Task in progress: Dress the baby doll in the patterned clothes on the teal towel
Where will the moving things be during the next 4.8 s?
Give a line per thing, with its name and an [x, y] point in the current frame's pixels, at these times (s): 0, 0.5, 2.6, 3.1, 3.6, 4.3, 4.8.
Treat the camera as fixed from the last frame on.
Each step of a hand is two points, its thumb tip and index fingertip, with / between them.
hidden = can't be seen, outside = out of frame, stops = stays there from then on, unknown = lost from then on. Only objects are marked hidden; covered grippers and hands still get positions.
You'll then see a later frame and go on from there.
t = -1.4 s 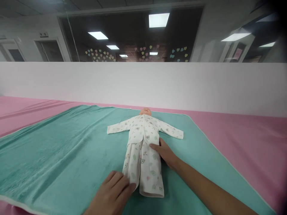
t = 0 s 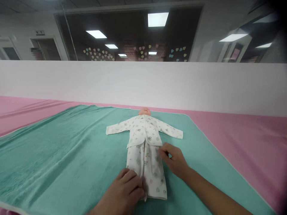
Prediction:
left hand: [142, 191]/[143, 198] [138, 196]/[135, 201] [145, 194]/[143, 200] unknown
right hand: [160, 151]/[166, 159] [138, 206]/[143, 192] unknown

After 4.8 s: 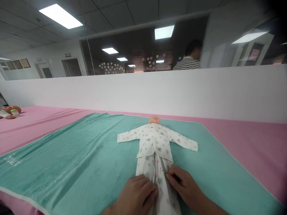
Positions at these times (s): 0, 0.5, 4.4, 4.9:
left hand: [154, 190]/[155, 194] [155, 196]/[154, 200] [140, 160]/[146, 155] [155, 127]/[159, 125]

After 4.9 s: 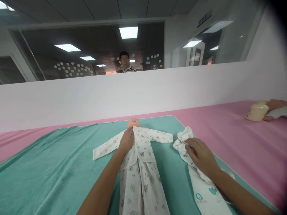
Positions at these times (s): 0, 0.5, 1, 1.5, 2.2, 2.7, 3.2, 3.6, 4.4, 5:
white patterned baby jacket: [138, 143] [135, 146] [135, 146] [135, 148] [135, 147] [135, 146] [136, 146] [135, 141] stops
white garment with teal prints: [201, 174] [194, 163] stops
left hand: [133, 132]/[137, 128] [131, 133]/[134, 127] [131, 134]/[132, 126] [130, 138]/[134, 134] [130, 137]/[135, 135] [130, 138]/[135, 135] [129, 140]/[136, 139] [129, 147]/[135, 145] [129, 147]/[135, 146] [128, 149]/[135, 152]
right hand: [188, 147]/[184, 143] [131, 131]/[133, 133] [137, 127]/[137, 131] [132, 139]/[137, 141] [137, 138]/[140, 141] [137, 136]/[139, 139] [139, 135]/[142, 139] [132, 151]/[138, 152] [138, 147]/[139, 150] [138, 144]/[139, 147]

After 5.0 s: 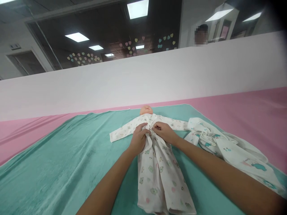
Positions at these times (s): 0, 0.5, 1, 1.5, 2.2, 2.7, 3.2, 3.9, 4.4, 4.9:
white patterned baby jacket: [151, 127] [150, 129] [141, 129] [122, 128] [122, 138] [124, 140] [128, 139] [124, 140] [132, 139] [191, 127]
left hand: [144, 133]/[151, 136] [121, 132]/[123, 132] [110, 137]/[113, 136] [133, 129]/[135, 124] [131, 131]/[130, 123] [124, 132]/[124, 131] [122, 133]/[125, 128] [130, 131]/[127, 131] [128, 132]/[124, 133] [127, 130]/[126, 126]
right hand: [154, 129]/[155, 132] [177, 125]/[175, 127] [189, 126]/[192, 131] [158, 121]/[156, 120] [136, 129]/[132, 125] [138, 128]/[136, 123] [135, 127]/[137, 123] [134, 129]/[135, 124] [144, 120]/[142, 116] [186, 124]/[186, 122]

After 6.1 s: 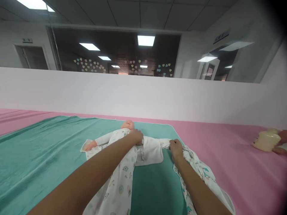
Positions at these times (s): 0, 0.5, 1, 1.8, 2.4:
baby doll: [124, 145] [120, 145] [107, 145] [111, 144] [111, 144]
white patterned baby jacket: [147, 150] [144, 151] [140, 152] [104, 147] [104, 147]
white patterned baby pants: [117, 179] [117, 179] [117, 179] [117, 179] [107, 164]
left hand: [137, 145]/[141, 139] [136, 139]/[138, 137] [125, 134]/[128, 131] [101, 139]/[104, 136] [102, 153]/[103, 141]
right hand: [172, 141]/[172, 144] [170, 140]/[170, 142] [172, 141]/[171, 143] [139, 150]/[140, 140] [118, 150]/[125, 145]

